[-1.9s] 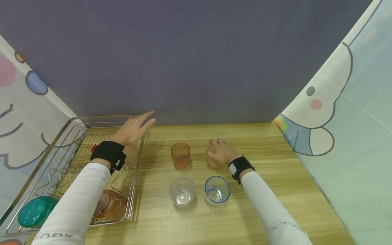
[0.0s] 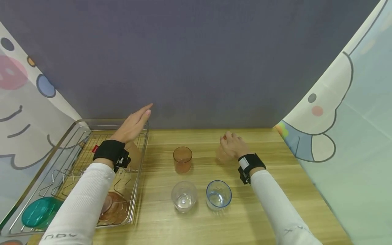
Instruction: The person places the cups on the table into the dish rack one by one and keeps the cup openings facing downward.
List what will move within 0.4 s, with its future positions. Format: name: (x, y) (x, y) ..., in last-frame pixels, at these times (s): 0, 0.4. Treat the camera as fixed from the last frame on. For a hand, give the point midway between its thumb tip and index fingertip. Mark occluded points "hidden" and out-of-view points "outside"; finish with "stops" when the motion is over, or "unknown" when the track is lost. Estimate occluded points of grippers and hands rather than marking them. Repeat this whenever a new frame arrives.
clear pink cup: (225, 153) (213, 139)
left hand: (147, 107) (159, 101)
right hand: (223, 139) (218, 126)

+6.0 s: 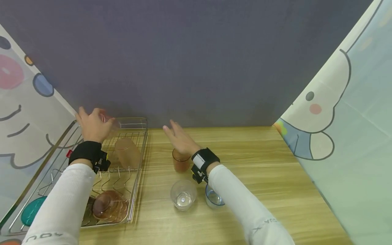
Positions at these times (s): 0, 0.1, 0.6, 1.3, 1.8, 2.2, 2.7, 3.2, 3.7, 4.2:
clear pink cup: (108, 125) (109, 129) (109, 142) (109, 155) stops
left hand: (102, 117) (102, 120) (104, 131) (106, 146) (108, 149) (108, 141) (105, 136) (93, 130) (85, 126) unknown
right hand: (164, 123) (161, 125) (148, 136) (142, 142) (138, 146) (138, 148) (134, 156) (136, 165) (141, 157) unknown

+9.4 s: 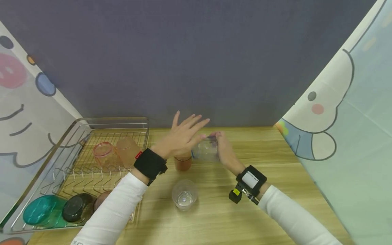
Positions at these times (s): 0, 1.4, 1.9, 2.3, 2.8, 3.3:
clear blue-rimmed cup: (206, 150) (205, 145) (202, 148) (195, 141) (186, 139) hidden
left hand: (207, 128) (201, 130) (198, 136) (190, 129) (181, 128) unknown
right hand: (214, 135) (215, 133) (210, 135) (215, 131) (230, 129) unknown

